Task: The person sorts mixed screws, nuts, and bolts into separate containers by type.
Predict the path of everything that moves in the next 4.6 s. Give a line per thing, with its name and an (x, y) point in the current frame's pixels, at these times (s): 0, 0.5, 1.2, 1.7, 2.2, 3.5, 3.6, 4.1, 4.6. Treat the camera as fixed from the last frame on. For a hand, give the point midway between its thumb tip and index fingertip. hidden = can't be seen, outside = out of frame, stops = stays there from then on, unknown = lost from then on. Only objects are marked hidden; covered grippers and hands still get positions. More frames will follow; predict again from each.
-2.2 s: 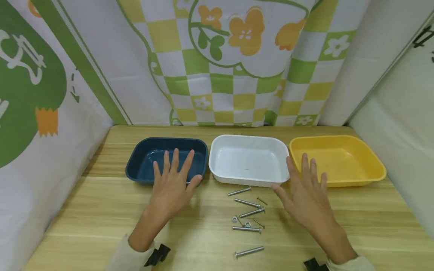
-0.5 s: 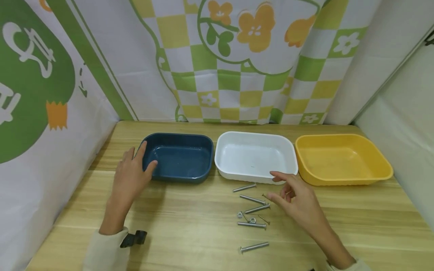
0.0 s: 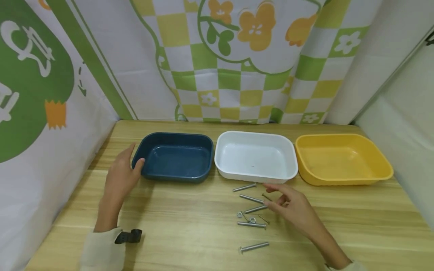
long silver bolt: (252, 199) (252, 199) (252, 199) (251, 199) (251, 199) (228, 181) (224, 179) (211, 172) (200, 168)
right hand: (266, 192) (263, 194) (257, 194) (254, 197) (254, 199) (230, 181) (227, 179) (215, 173) (204, 169)

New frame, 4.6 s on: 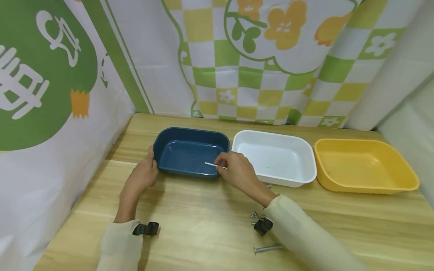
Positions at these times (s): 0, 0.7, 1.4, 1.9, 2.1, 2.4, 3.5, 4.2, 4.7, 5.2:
long silver bolt: (216, 166) (204, 166) (169, 153) stops
right hand: (219, 166) (210, 167) (213, 168) (218, 172) (222, 174) (228, 176) (258, 197) (272, 209) (272, 213) (271, 216)

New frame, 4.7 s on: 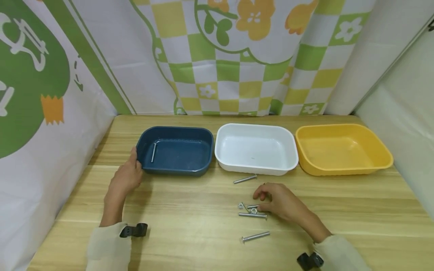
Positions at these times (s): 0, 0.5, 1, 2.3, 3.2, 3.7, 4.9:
long silver bolt: (255, 206) (255, 206) (251, 199) (218, 176) (196, 160) (188, 163) (156, 150)
right hand: (258, 202) (257, 205) (255, 199) (221, 175) (200, 162) (192, 163) (199, 163)

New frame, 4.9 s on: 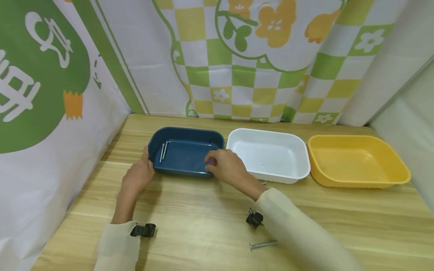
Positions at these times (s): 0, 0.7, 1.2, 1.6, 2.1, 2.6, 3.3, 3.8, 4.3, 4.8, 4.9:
long silver bolt: (260, 223) (260, 223) (260, 223) (260, 223) (260, 223) (260, 223) (260, 224) (259, 224) (260, 225) (259, 209) (257, 203)
right hand: (209, 166) (221, 168) (236, 176) (251, 185) (269, 199) (265, 217) (262, 221) (263, 223) (263, 223) (262, 209) (260, 204)

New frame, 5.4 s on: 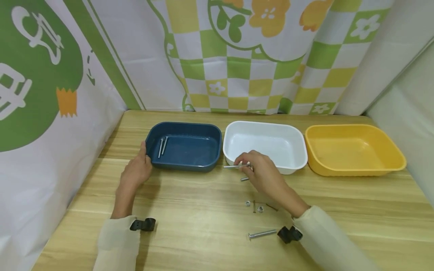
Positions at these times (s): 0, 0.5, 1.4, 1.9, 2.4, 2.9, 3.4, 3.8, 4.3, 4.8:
long silver bolt: (237, 166) (214, 152) (200, 160) (173, 142) stops
long silver bolt: (245, 178) (245, 178) (245, 178) (245, 178) (245, 178) (245, 178) (245, 178) (254, 181) (257, 186) (257, 191)
right hand: (240, 166) (218, 152) (207, 159) (209, 155) (227, 154) (246, 171) (254, 179) (255, 180) (258, 181) (261, 186)

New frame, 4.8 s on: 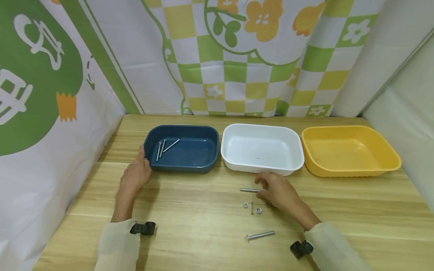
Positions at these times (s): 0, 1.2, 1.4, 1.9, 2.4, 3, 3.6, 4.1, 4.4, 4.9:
long silver bolt: (252, 190) (233, 182) (225, 172) (206, 156) (198, 162) (179, 155) stops
right hand: (259, 188) (243, 185) (234, 175) (214, 159) (204, 161) (228, 147) (271, 157) (281, 184) (281, 198) (270, 220)

